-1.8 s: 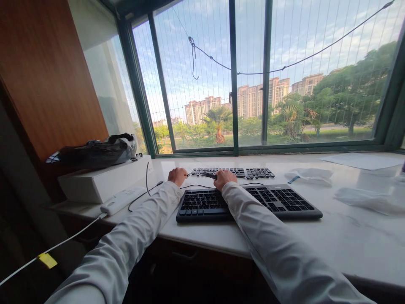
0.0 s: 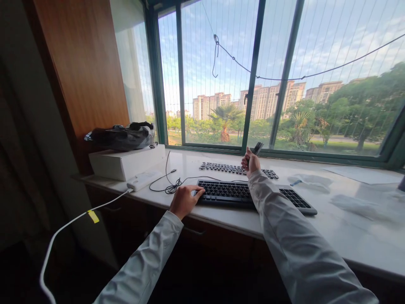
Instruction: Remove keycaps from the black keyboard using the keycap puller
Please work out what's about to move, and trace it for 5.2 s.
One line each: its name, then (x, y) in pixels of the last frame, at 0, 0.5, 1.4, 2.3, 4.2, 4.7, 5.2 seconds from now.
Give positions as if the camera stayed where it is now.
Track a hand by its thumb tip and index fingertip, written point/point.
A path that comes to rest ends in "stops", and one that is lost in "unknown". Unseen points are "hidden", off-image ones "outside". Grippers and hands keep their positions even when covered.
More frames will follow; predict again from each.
black keycap puller: (254, 151) (293, 171) (280, 178) (276, 177) (287, 181) (267, 178) (275, 177)
left hand: (205, 190)/(205, 190) (202, 189)/(202, 189) (261, 203)/(259, 199) (259, 201)/(258, 199) (259, 202)/(256, 199) (250, 193)/(251, 189) (249, 193)/(251, 189)
right hand: (247, 145)/(249, 158) (284, 162)/(285, 178) (268, 174)/(274, 184) (264, 174)/(268, 183) (269, 172)/(270, 188) (257, 179)/(264, 187) (275, 180)/(275, 179)

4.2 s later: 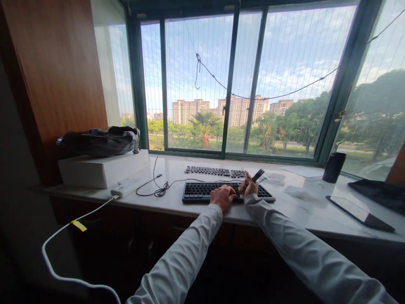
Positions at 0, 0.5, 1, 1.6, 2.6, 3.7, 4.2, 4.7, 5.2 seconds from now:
black keycap puller: (256, 177) (242, 176) (248, 176) (255, 178) (255, 177) (253, 176) (252, 177) (257, 175) (259, 180)
left hand: (237, 195)/(235, 194) (231, 189)/(231, 186) (230, 189)/(231, 186) (233, 189)/(234, 187) (231, 185)/(231, 183) (230, 177)/(230, 175) (230, 174)/(231, 175) (238, 186)/(236, 184) (235, 198)/(232, 195)
right hand: (243, 171)/(244, 184) (235, 177)/(240, 183) (248, 178)/(248, 177) (256, 179)/(257, 180) (257, 179)/(256, 181) (257, 178)/(256, 181) (256, 179)/(256, 181) (261, 178)/(261, 180) (263, 185)/(265, 185)

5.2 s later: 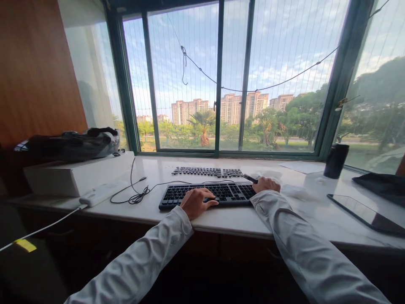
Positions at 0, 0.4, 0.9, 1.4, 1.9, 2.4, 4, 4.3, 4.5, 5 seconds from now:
black keycap puller: (251, 179) (251, 179) (253, 176) (239, 167) (235, 175) (230, 174) (228, 179) (225, 178) (219, 180) (250, 172)
left hand: (218, 203)/(217, 199) (216, 199)/(215, 197) (216, 199)/(215, 197) (215, 195)/(212, 196) (209, 197)/(213, 197) (209, 198)/(213, 197) (214, 200)/(213, 196) (211, 194)/(211, 190) (209, 190)/(211, 187) (208, 188)/(213, 185)
right hand: (255, 185)/(258, 185) (254, 184)/(257, 185) (254, 178)/(256, 180) (227, 167)/(230, 174) (225, 170)/(227, 180) (219, 174)/(223, 181) (216, 174)/(220, 188) (211, 176)/(213, 189) (211, 178)/(217, 188) (249, 173)/(250, 177)

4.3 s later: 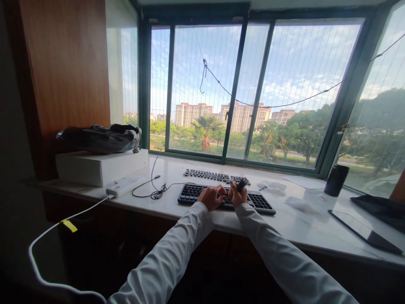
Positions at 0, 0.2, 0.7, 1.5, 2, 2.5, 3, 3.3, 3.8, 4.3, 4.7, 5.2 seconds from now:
black keycap puller: (241, 185) (234, 185) (260, 182) (257, 185) (254, 185) (254, 185) (254, 185) (254, 185) (254, 185) (256, 185) (259, 184) (261, 184)
black keycap: hidden (221, 193) (222, 193) (215, 188) (220, 171) hidden hidden hidden hidden hidden hidden hidden
left hand: (227, 198)/(226, 194) (226, 194)/(227, 192) (225, 192)/(228, 190) (223, 186)/(222, 185) (228, 174)/(224, 171) (227, 178)/(226, 178) (226, 182)/(225, 181) (225, 183)/(224, 182) (225, 178)/(223, 177) (222, 194)/(220, 193) (224, 199)/(221, 195) (225, 204)/(221, 196)
right hand: (229, 182)/(229, 193) (228, 183)/(231, 193) (259, 183)/(259, 186) (257, 187)/(255, 189) (255, 187)/(255, 189) (255, 187)/(254, 190) (254, 187)/(254, 190) (255, 188)/(254, 190) (255, 187)/(254, 190) (256, 187)/(255, 190) (259, 186)/(258, 188) (260, 185)/(261, 187)

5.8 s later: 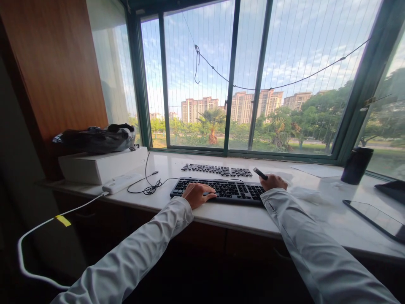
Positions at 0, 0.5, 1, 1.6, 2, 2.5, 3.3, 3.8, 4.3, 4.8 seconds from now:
black keycap puller: (261, 174) (263, 173) (264, 172) (264, 172) (263, 172) (268, 169) (234, 174) (235, 174) (231, 172) (223, 175)
right hand: (260, 176)/(263, 178) (262, 175)/(265, 177) (262, 174)/(266, 177) (262, 174)/(264, 175) (262, 173)/(262, 175) (265, 170)/(265, 174) (225, 170)/(230, 180) (224, 172)/(230, 180) (221, 168)/(225, 180) (212, 173)/(218, 185)

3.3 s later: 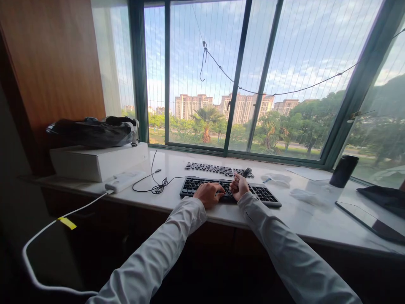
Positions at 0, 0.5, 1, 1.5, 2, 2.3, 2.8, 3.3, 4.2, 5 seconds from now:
black keycap puller: (244, 176) (244, 176) (241, 174) (235, 177) (236, 177) (236, 177) (234, 179) (235, 179) hidden hidden
right hand: (234, 172)/(240, 181) (233, 173)/(239, 182) (231, 169)/(235, 181) (224, 174)/(230, 186) stops

